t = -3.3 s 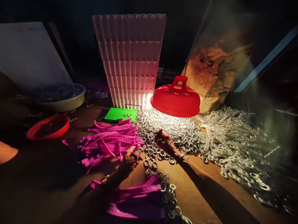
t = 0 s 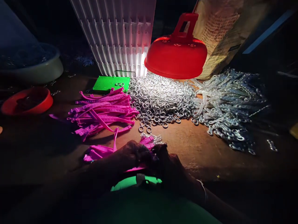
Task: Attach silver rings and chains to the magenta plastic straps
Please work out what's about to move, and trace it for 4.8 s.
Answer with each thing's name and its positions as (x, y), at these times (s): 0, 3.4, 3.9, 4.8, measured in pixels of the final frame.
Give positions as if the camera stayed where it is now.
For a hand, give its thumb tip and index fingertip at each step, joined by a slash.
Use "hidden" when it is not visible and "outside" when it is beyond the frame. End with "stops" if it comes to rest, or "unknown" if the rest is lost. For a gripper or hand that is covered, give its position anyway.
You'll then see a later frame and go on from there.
silver ring with chain: hidden hidden (152, 85) (146, 119)
right hand: (150, 164)/(150, 154) (156, 97)/(154, 93) (153, 91)/(150, 89) (142, 119)/(143, 116)

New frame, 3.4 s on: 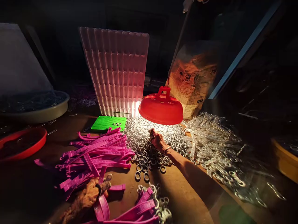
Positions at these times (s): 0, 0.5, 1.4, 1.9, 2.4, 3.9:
magenta plastic strap: hidden hidden (134, 170) (130, 169) (121, 195) (129, 193)
silver ring with chain: hidden (146, 126) (143, 165) (137, 176) (137, 178) (139, 176)
right hand: (151, 137)/(148, 134) (148, 131)/(145, 129) (139, 165)/(140, 161) (143, 171)/(141, 171) (142, 173)/(141, 173) (146, 169)/(139, 159)

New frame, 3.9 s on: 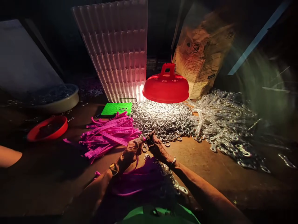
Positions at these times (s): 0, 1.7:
magenta plastic strap: (137, 159) (149, 177)
silver ring with chain: (145, 147) (158, 174)
right hand: (150, 142)/(145, 135) (155, 196)/(152, 183)

